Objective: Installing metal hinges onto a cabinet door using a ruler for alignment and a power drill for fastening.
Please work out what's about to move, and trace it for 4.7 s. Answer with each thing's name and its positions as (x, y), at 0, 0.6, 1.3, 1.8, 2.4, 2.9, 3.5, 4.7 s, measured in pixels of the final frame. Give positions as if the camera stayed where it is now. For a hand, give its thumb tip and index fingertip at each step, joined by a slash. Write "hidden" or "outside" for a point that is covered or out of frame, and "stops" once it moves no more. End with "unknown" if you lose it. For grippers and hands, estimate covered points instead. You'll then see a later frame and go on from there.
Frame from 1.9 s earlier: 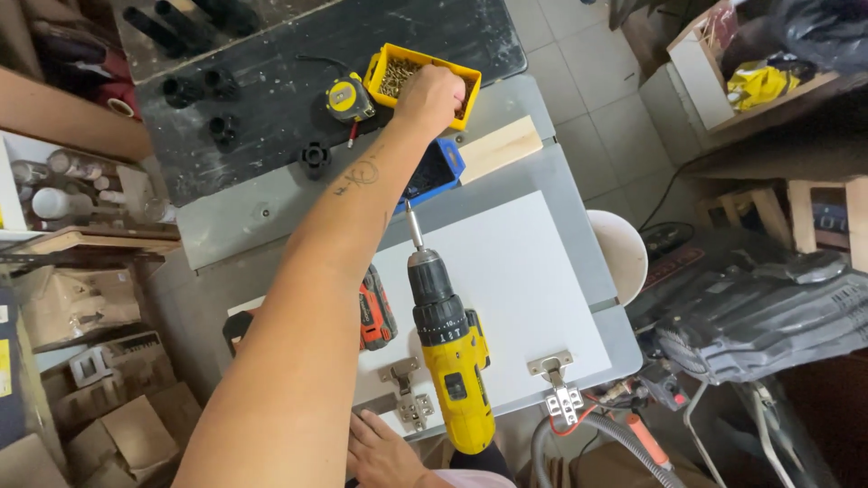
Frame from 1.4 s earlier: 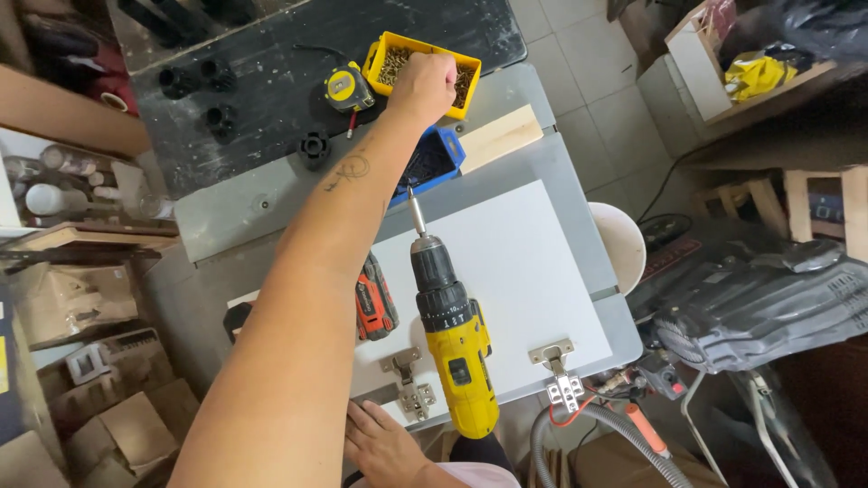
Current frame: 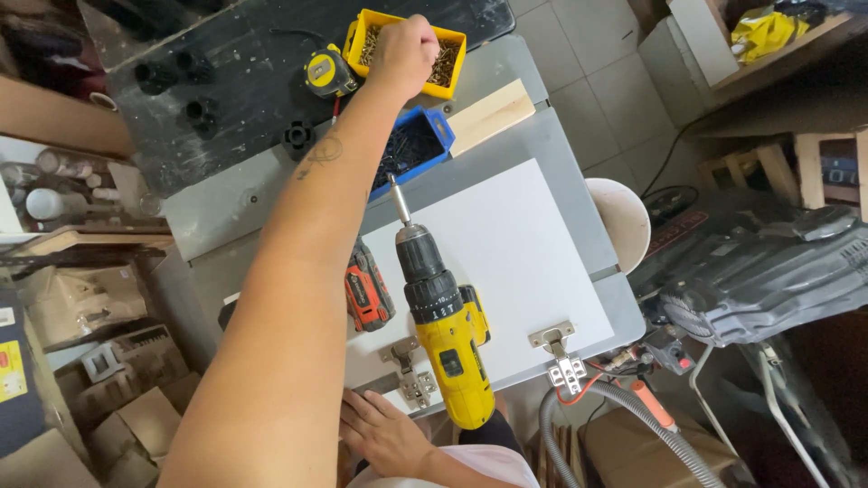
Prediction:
metal cabinet hinge: (411, 371) (411, 371) (411, 371) (399, 345) (315, 426) (345, 421) (338, 437) (328, 443)
orange combination square with steel ruler: (372, 388) (372, 388) (372, 388) (372, 388) (372, 388) (372, 388) (372, 388) (298, 404)
left hand: (431, 42)/(431, 48) (340, 380)/(340, 375) (367, 383)/(363, 369) (404, 375)/(391, 353) (325, 446)/(301, 417) (351, 441)/(326, 413) (330, 437)/(317, 421) (295, 419)/(281, 399)
right hand: (351, 438)/(333, 417) (347, 435)/(333, 417) (341, 436)/(341, 418) (358, 436)/(352, 414) (368, 434)/(352, 406) (346, 443)/(318, 428) (351, 437)/(318, 427) (331, 429)/(320, 422)

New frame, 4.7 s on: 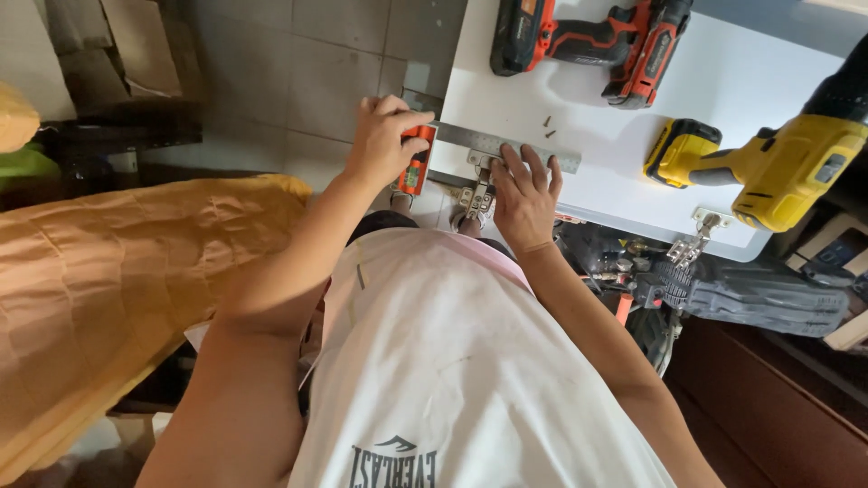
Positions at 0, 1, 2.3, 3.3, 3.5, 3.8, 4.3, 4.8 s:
orange combination square with steel ruler: (450, 134) (453, 135) (501, 145) stops
left hand: (426, 146)/(432, 118) (422, 146)/(434, 118) (466, 159)/(459, 159) (464, 157)/(458, 156) (462, 158)/(456, 157) (459, 156)/(455, 158) (461, 161)/(461, 161) (470, 160)/(477, 155)

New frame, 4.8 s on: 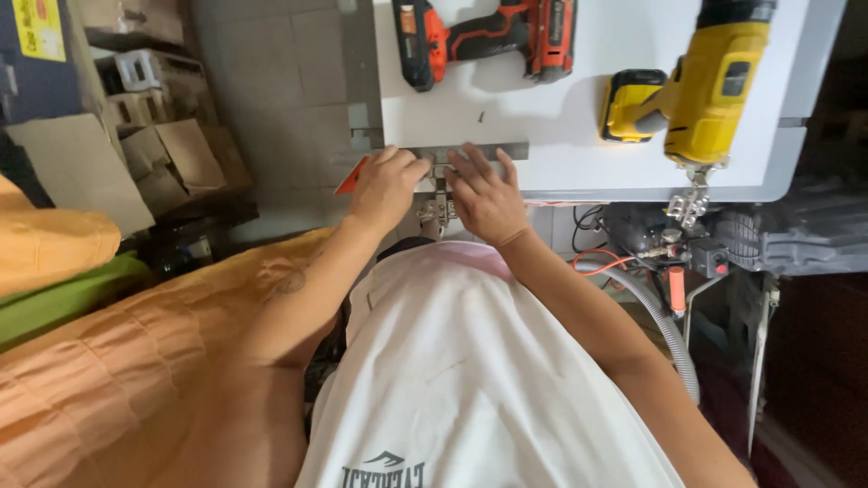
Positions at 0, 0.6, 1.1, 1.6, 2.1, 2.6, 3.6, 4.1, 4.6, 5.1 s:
yellow cordless drill: (716, 77) (719, 67) (454, 144) (373, 208) (373, 200) (385, 195) (403, 170) (631, 105) (666, 97) (660, 97)
metal cabinet hinge: (439, 195) (437, 179) (445, 203) (447, 196) (446, 193) (447, 194) (452, 197) (436, 182) (437, 180) (448, 212)
left hand: (420, 174)/(425, 168) (669, 132)/(694, 46) (515, 167)/(499, 142) (365, 244)/(335, 239) (361, 235)/(332, 238) (375, 227)/(343, 231) (391, 209)/(360, 205) (594, 86)/(613, 87) (651, 141)/(661, 75) (484, 127)/(475, 114)
right hand: (452, 189)/(443, 173) (445, 203)/(445, 169) (458, 194)/(456, 183) (459, 192)/(452, 176) (460, 193)/(450, 176) (460, 191)/(451, 176) (462, 192)/(453, 176) (455, 201)/(446, 175) (454, 206)/(448, 174) (456, 194)/(461, 189)

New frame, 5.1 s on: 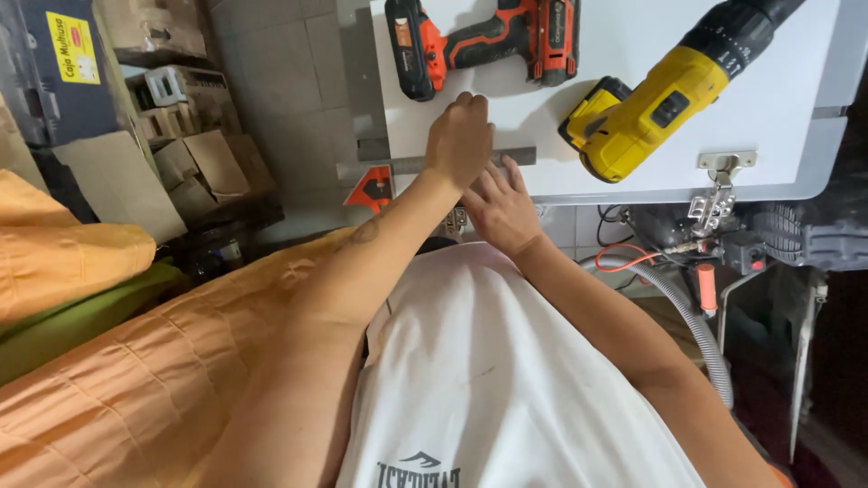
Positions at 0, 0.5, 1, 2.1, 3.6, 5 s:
yellow cordless drill: (665, 103) (665, 103) (665, 103) (665, 103) (440, 180) (402, 202)
left hand: (491, 130)/(480, 119) (461, 173)/(460, 173) (457, 174)/(462, 175) (460, 177)/(459, 170) (428, 228)/(425, 186) (386, 233)/(367, 217)

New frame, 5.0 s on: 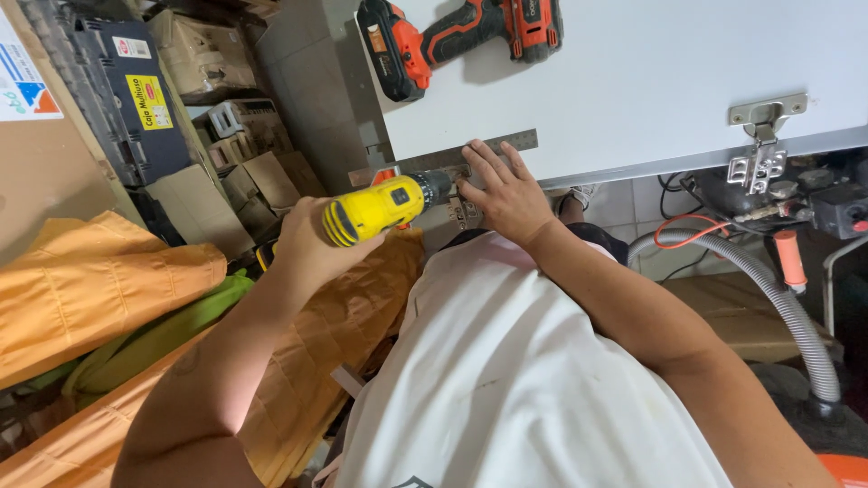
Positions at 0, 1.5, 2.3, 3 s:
yellow cordless drill: (385, 205) (411, 197) (362, 220) (372, 217)
left hand: (379, 236)/(363, 221) (394, 237)/(393, 221) (348, 256)/(337, 258) (358, 247)/(341, 259)

